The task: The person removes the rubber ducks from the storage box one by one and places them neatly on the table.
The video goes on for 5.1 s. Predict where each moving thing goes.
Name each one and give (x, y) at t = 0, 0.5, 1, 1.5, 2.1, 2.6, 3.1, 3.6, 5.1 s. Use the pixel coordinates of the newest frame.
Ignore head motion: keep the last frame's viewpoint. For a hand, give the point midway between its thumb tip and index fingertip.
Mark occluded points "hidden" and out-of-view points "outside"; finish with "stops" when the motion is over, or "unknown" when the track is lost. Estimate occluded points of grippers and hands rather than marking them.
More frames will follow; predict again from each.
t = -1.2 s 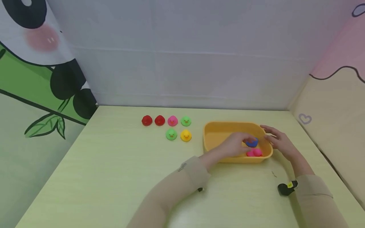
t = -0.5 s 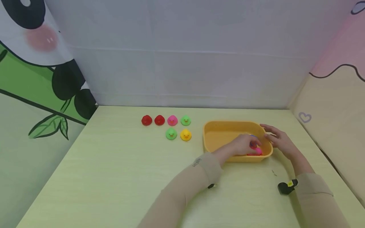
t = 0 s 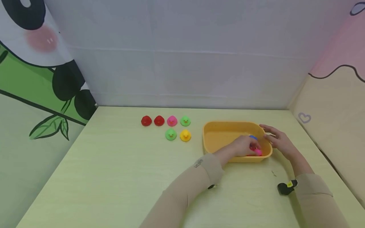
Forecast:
pink rubber duck: (257, 151) (255, 150) (250, 146) (243, 139) (235, 135) (225, 133) (214, 130) (197, 129) (159, 130)
left hand: (254, 152) (252, 151) (248, 143) (240, 136) (232, 132) (222, 130) (210, 127) (192, 127) (154, 129)

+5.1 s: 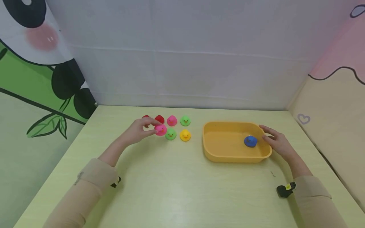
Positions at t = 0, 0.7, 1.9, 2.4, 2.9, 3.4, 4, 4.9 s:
left hand: (155, 129) (151, 131) (154, 132) (153, 131) (153, 132) (155, 128) (167, 123) (197, 116)

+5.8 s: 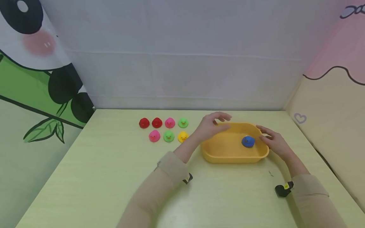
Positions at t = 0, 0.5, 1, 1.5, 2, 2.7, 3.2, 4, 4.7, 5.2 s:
blue rubber duck: (248, 142) (248, 142) (248, 142) (248, 142) (246, 143) (245, 144) (245, 144) (241, 137) (236, 136) (226, 133)
left hand: (225, 123) (234, 131) (239, 141) (244, 141) (241, 142) (241, 144) (241, 143) (239, 135) (233, 134) (223, 132)

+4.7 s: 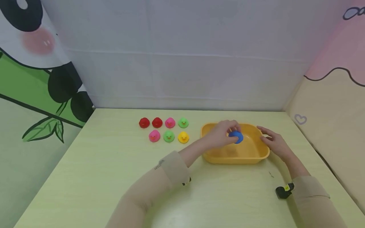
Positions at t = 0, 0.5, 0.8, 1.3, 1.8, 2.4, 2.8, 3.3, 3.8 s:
blue rubber duck: (236, 137) (226, 134) (220, 132) (202, 129) (182, 125) (162, 123) (152, 125) (142, 127) (142, 132)
left hand: (234, 136) (224, 133) (218, 131) (199, 129) (178, 127) (157, 125) (146, 126) (138, 126) (138, 130)

